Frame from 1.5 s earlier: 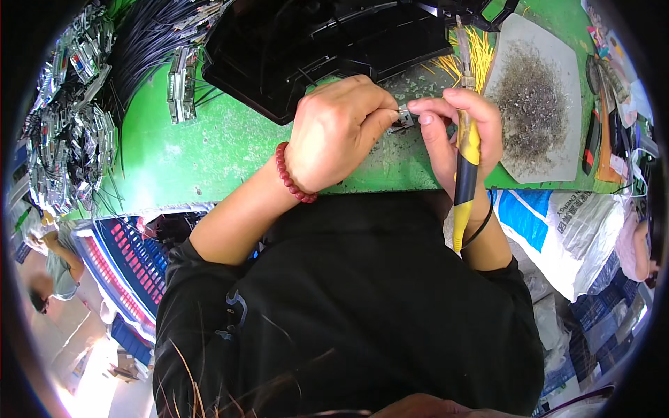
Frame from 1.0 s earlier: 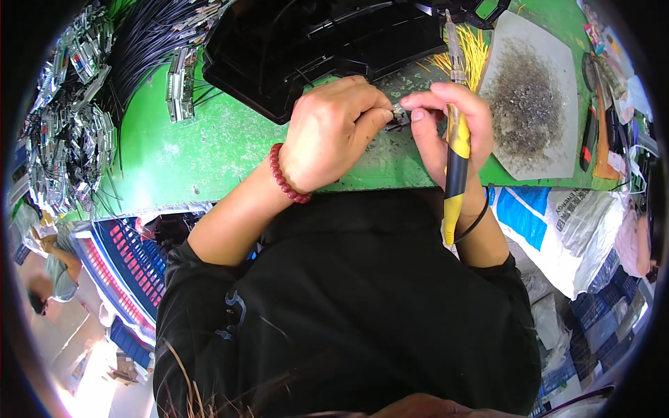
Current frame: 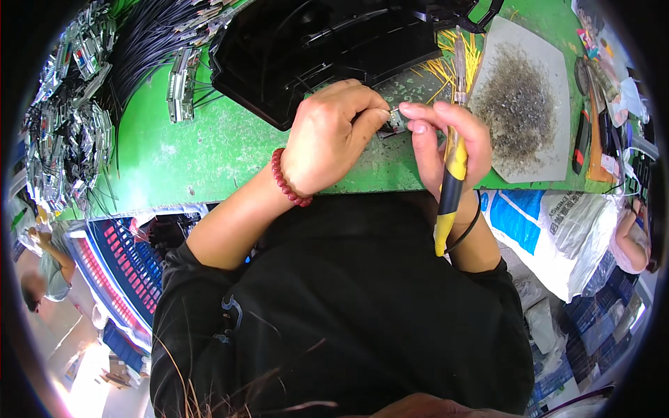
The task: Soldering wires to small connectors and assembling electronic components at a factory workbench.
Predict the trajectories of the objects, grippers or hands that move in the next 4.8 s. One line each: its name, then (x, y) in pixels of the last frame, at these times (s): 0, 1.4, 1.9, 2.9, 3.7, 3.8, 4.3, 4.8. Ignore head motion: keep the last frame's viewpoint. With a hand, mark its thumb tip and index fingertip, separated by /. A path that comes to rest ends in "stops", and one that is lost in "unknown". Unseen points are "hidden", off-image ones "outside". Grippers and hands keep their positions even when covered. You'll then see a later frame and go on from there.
yellow and black soldering iron: (456, 149) (451, 130) (443, 132) (425, 144) (468, 163) (509, 172) (565, 190) (564, 186)
right hand: (412, 121)/(428, 105) (399, 110)/(419, 74) (398, 111)/(410, 78) (396, 132)/(404, 101) (439, 131)/(457, 102) (493, 151)/(505, 106) (562, 163)/(566, 165) (557, 155)/(560, 158)

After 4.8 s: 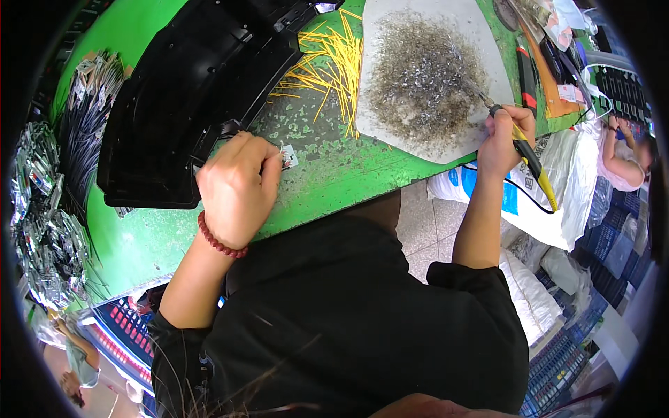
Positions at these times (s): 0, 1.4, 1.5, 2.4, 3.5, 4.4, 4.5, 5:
yellow and black soldering iron: (517, 139) (388, 173) (390, 172) (390, 171) (383, 172) stops
right hand: (499, 109)/(503, 110) (359, 165)/(369, 154) (364, 164)/(374, 152) (363, 162)/(373, 151) (353, 164)/(367, 150) (352, 168)/(361, 153) stops

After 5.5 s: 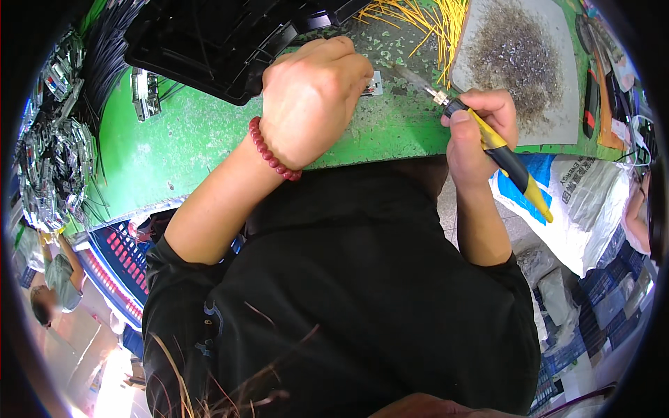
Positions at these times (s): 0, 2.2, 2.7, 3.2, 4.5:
yellow and black soldering iron: (479, 130) (462, 147) (467, 150) (467, 150) outside
black plastic toy car shell: (240, 27) (240, 27) (240, 27) (240, 27) outside
right hand: (450, 112)/(462, 102) (426, 131)/(444, 117) (435, 135)/(454, 118) (435, 133)/(456, 117) outside

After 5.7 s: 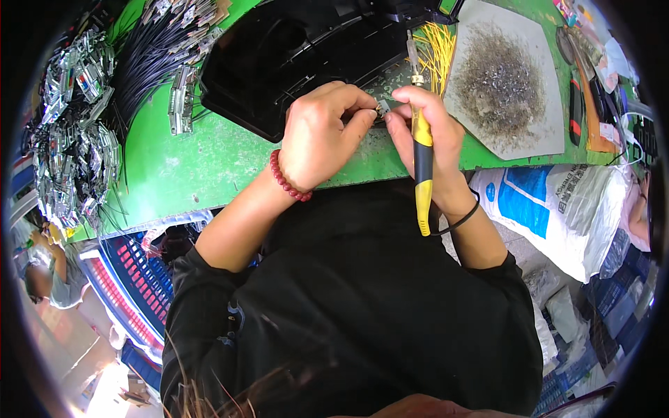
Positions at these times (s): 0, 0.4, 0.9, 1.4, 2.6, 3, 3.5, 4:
yellow and black soldering iron: (421, 127) (421, 130) (411, 143) (411, 146) (410, 149) (422, 141) (475, 144) (458, 149)
left hand: (368, 116)/(368, 106) (368, 127)/(374, 108) (372, 117)/(368, 114) (360, 116)/(364, 81) (391, 79)/(405, 71) (377, 95)/(396, 77) (373, 114)/(376, 108) (384, 110)/(380, 110)
right hand: (390, 114)/(400, 93) (394, 118)/(399, 101) (394, 132)/(387, 115) (397, 132)/(390, 118) (395, 133)/(392, 122) (398, 126)/(397, 111) (428, 130)/(453, 99) (402, 146)/(427, 113)

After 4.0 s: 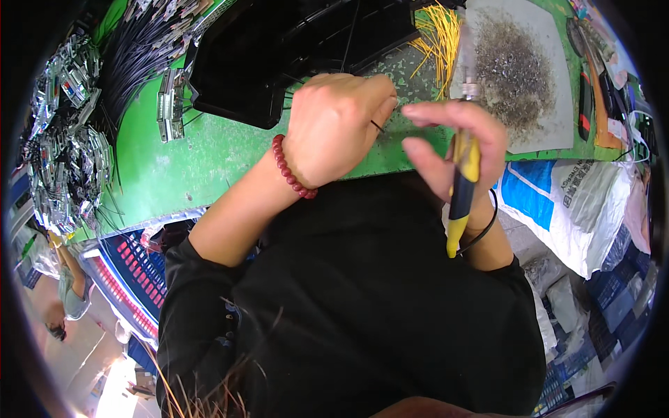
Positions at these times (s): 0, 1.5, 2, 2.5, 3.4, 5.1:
yellow and black soldering iron: (466, 146) (453, 139) (538, 172) (578, 149) (574, 142) (476, 170)
small circuit board with wires: hidden hidden (392, 101) (381, 107) (376, 107) (387, 104)
left hand: (385, 100)/(381, 100) (391, 132)/(386, 129) (375, 113)/(374, 109) (361, 121)/(360, 116) (358, 122)/(357, 117) (367, 113)/(366, 108)
right hand: (405, 141)/(433, 107) (403, 137)/(426, 102) (548, 173)/(526, 126) (567, 118)/(569, 119) (560, 110)/(565, 111) (454, 155)/(462, 144)

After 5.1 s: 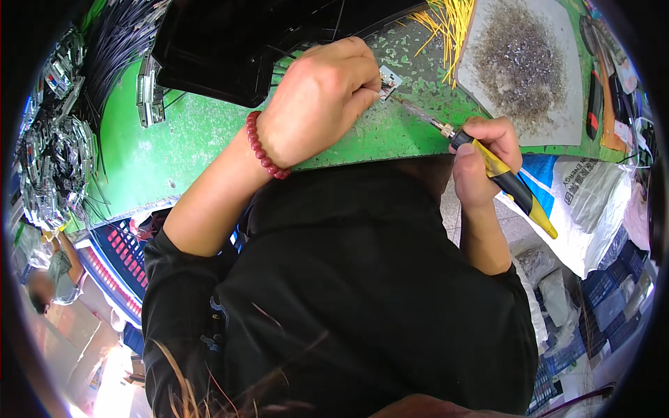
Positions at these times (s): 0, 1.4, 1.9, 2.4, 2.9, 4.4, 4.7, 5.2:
yellow and black soldering iron: (484, 160) (483, 162) (457, 135) (431, 93) outside (450, 108) (481, 104) (489, 103)
black plastic toy car shell: (267, 29) (267, 29) (267, 29) outside outside (121, 242) (189, 292) (236, 313)
small circuit board with wires: (388, 82) hidden (386, 79) (358, 56) outside hidden hidden hidden
right hand: (461, 142)/(469, 131) (456, 146)/(467, 132) (420, 117)/(414, 92) (371, 62)/(384, 37) unknown

